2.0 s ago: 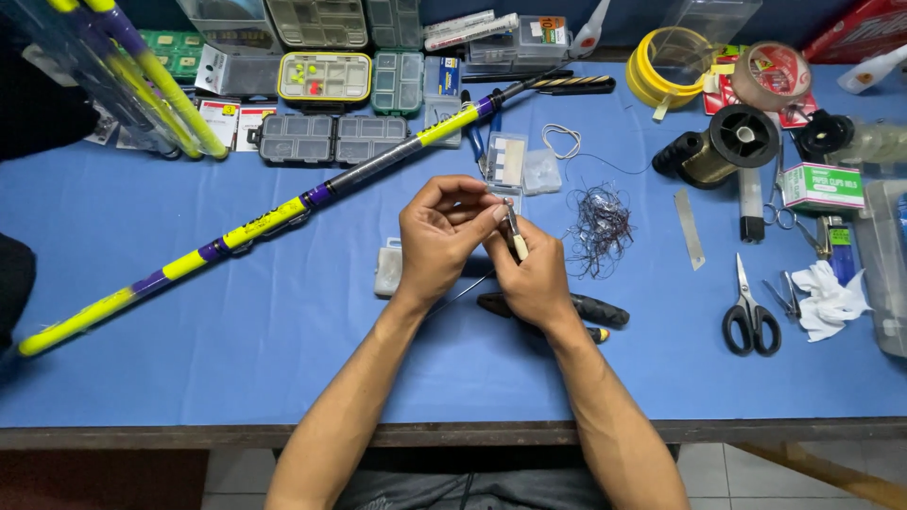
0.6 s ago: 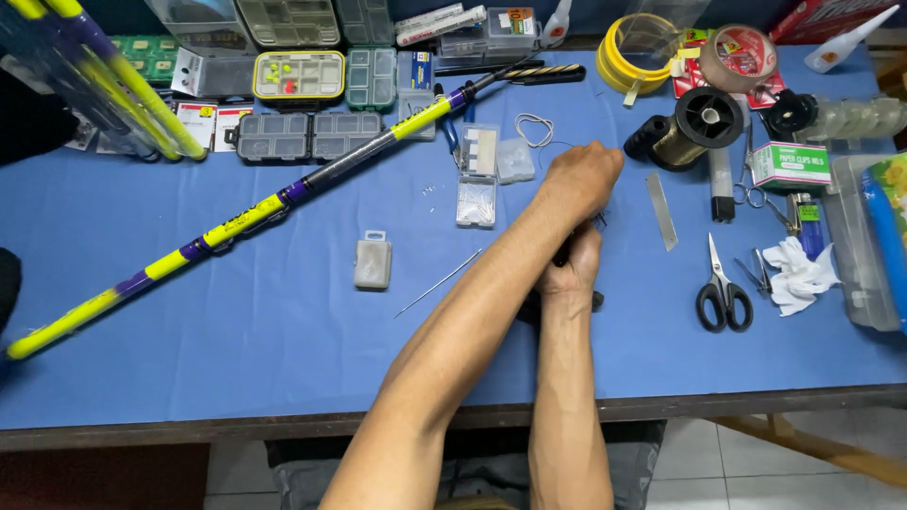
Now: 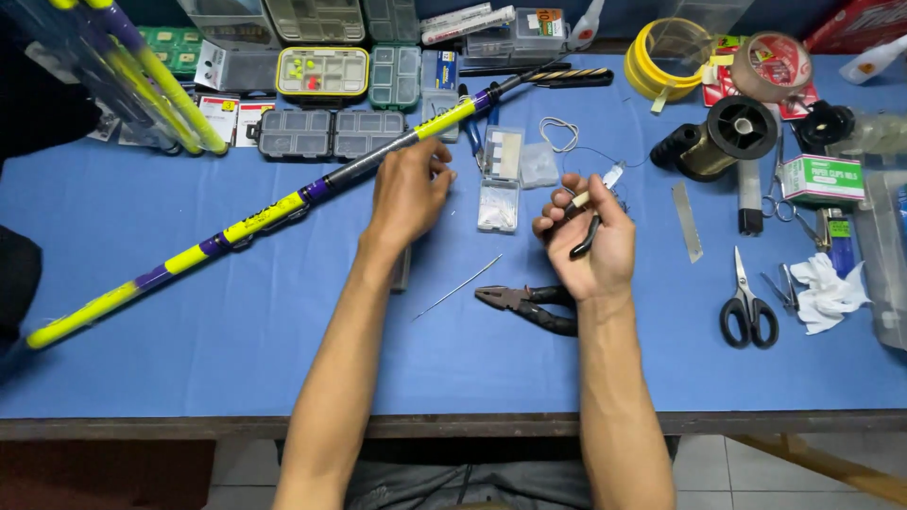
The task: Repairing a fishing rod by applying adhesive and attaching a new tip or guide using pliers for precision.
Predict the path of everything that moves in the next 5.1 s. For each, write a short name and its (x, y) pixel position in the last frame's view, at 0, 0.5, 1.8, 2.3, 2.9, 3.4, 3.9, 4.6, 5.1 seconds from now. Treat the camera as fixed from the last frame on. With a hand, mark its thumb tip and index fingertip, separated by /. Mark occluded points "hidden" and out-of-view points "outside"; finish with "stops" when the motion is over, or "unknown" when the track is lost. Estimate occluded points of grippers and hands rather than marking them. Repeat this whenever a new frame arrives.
small cutting pliers with cream and black handles: (584, 200) (562, 189) (534, 215) (540, 213) (534, 216) (507, 228) (496, 235) stops
left hand: (451, 176)/(450, 161) (438, 179)/(442, 177) (492, 197)/(484, 185) (499, 203)/(489, 195) (493, 212)/(492, 193) (477, 201)/(470, 183) stops
right hand: (593, 179)/(565, 180) (560, 168)/(534, 177) (500, 210)/(501, 203) (509, 205)/(512, 192) (501, 205)/(503, 194) (484, 216)/(470, 196) (475, 217)/(455, 210) (477, 220)/(457, 204) (481, 216)/(467, 229)

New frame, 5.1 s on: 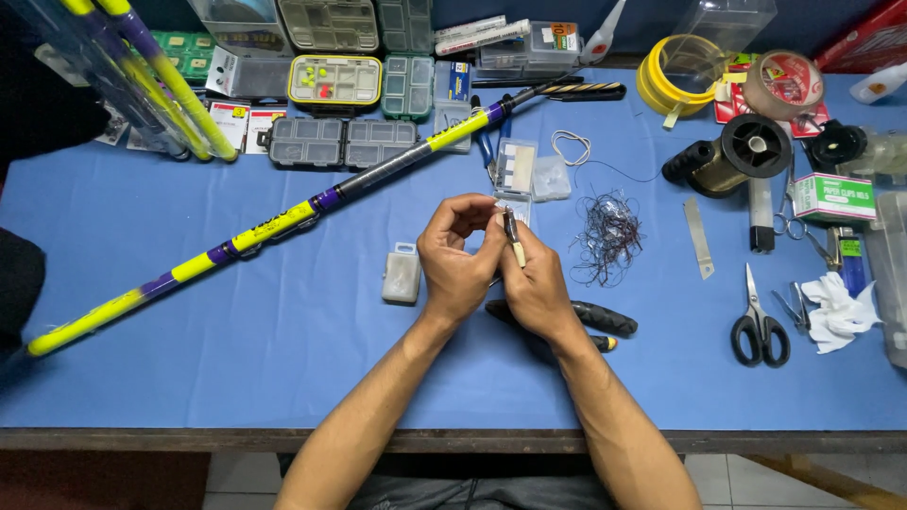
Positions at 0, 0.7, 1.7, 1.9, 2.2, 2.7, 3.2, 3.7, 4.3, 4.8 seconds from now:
right hand: (498, 229)/(484, 242) (498, 235)/(498, 264) (502, 232)/(496, 257) stops

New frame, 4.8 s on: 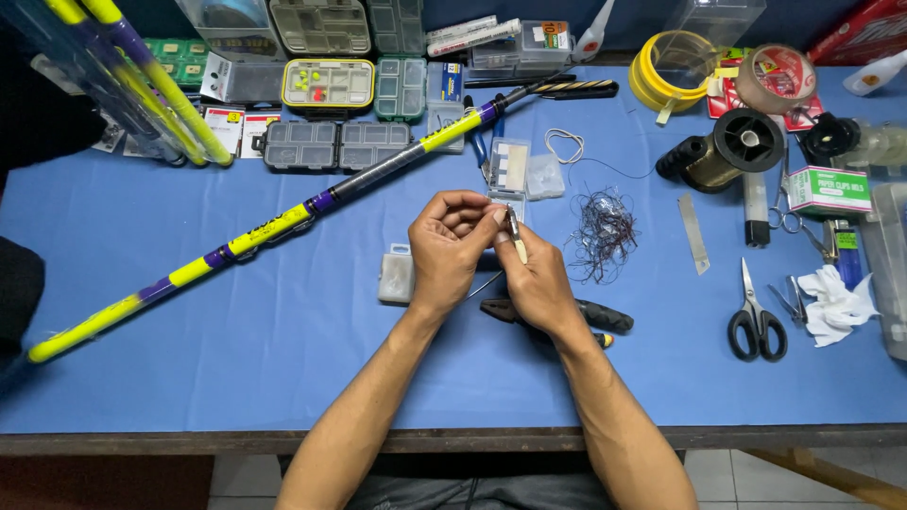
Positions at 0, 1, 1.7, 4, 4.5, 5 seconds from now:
small cutting pliers with cream and black handles: (519, 248) (591, 277) (593, 273) (676, 231) (678, 229) (676, 242)
left hand: (499, 214)/(483, 200) (623, 199)/(634, 203) (615, 203)/(638, 185) unknown
right hand: (495, 226)/(488, 252) (598, 226)/(590, 229) (604, 227)/(590, 221) (663, 235)/(695, 234) (650, 222)/(680, 221) (500, 267)/(511, 260)

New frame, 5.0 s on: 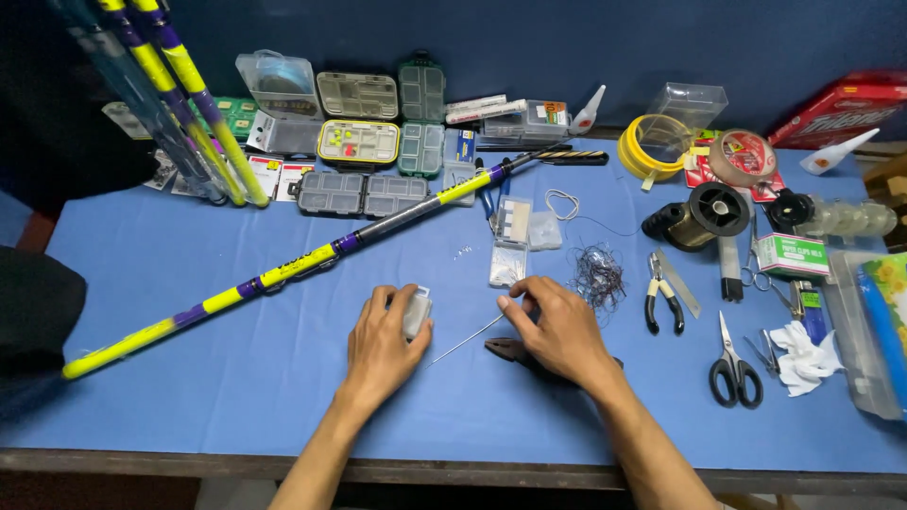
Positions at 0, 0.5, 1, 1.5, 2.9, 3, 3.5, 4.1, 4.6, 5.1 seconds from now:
small clear plastic case with hang tab: (415, 312) (485, 277) (573, 235) (606, 192) stops
clear hinged parts box with label: (510, 244) (510, 244) (510, 244) (510, 244) (504, 262) (507, 263) (513, 247) (574, 191) (587, 191) (587, 191)
left hand: (424, 324)/(412, 288) (469, 273)/(477, 242) (455, 224)/(464, 223) (442, 242)/(449, 240) (437, 240)/(444, 240) (439, 241)/(444, 240) (433, 239)/(440, 238) (434, 239)/(440, 238) (436, 240)/(442, 240) (440, 240)/(446, 244)
right hand: (503, 303)/(512, 297) (465, 307)/(496, 233) (566, 267)/(574, 197) (610, 219)/(611, 158) (505, 297)/(501, 280) (506, 294)/(501, 272) (514, 266)/(509, 224) (575, 211)/(572, 169) (597, 200)/(596, 161) (782, 247)/(790, 226)

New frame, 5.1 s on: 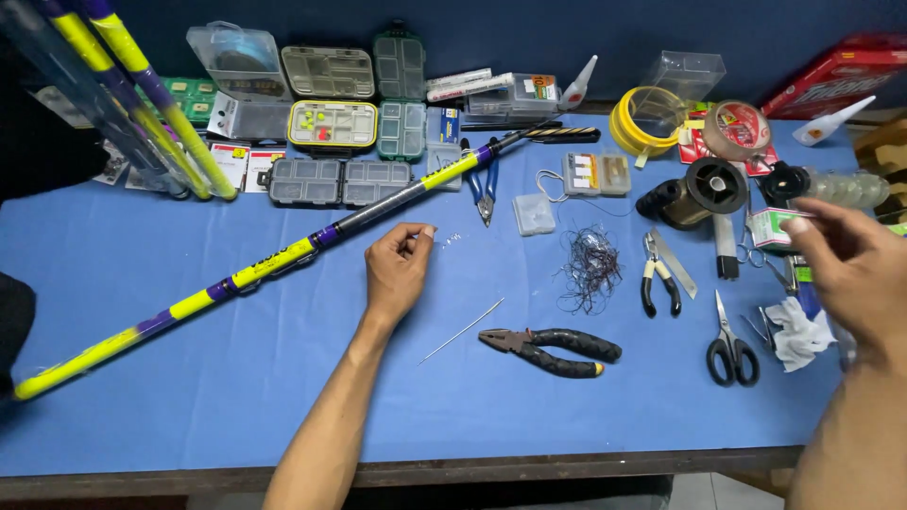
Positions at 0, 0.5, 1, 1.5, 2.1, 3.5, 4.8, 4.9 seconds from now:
small square translucent box: (533, 214) (533, 214) (533, 214) (533, 214) (533, 214) (482, 253) stops
metal nail clipper: (762, 330) (762, 330) (752, 320) (658, 298) (521, 268) hidden hidden hidden
right hand: (786, 227)/(793, 204) (833, 288)/(836, 282) (746, 329)/(762, 314) (735, 292)/(736, 294) (508, 269)/(518, 268) (483, 277)/(480, 227) stops

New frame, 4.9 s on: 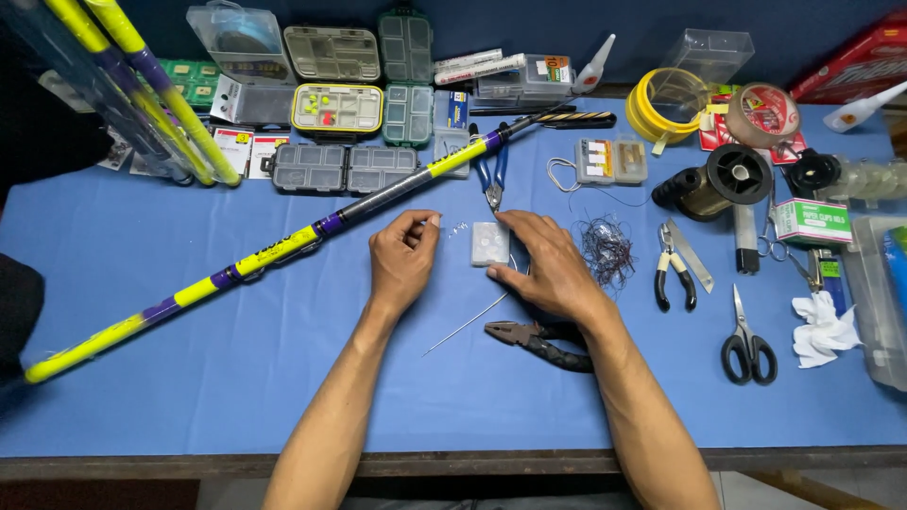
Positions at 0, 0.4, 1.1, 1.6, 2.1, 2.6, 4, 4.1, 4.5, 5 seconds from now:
small square translucent box: (490, 244) (492, 244) (496, 252) (500, 257) (484, 270) (498, 254) (505, 233) stops
left hand: (433, 221)/(438, 220) (443, 226)/(448, 224) (440, 226)/(446, 223) (441, 228)/(447, 224) (442, 227)/(448, 224) (441, 228)/(446, 224) (487, 281)/(483, 261) stops
right hand: (495, 272)/(495, 216) (499, 272)/(496, 221) (504, 279)/(502, 229) (509, 285)/(505, 233) (494, 299)/(487, 243) (504, 283)/(502, 231) (510, 261)/(512, 213) (507, 258)/(509, 209) stops

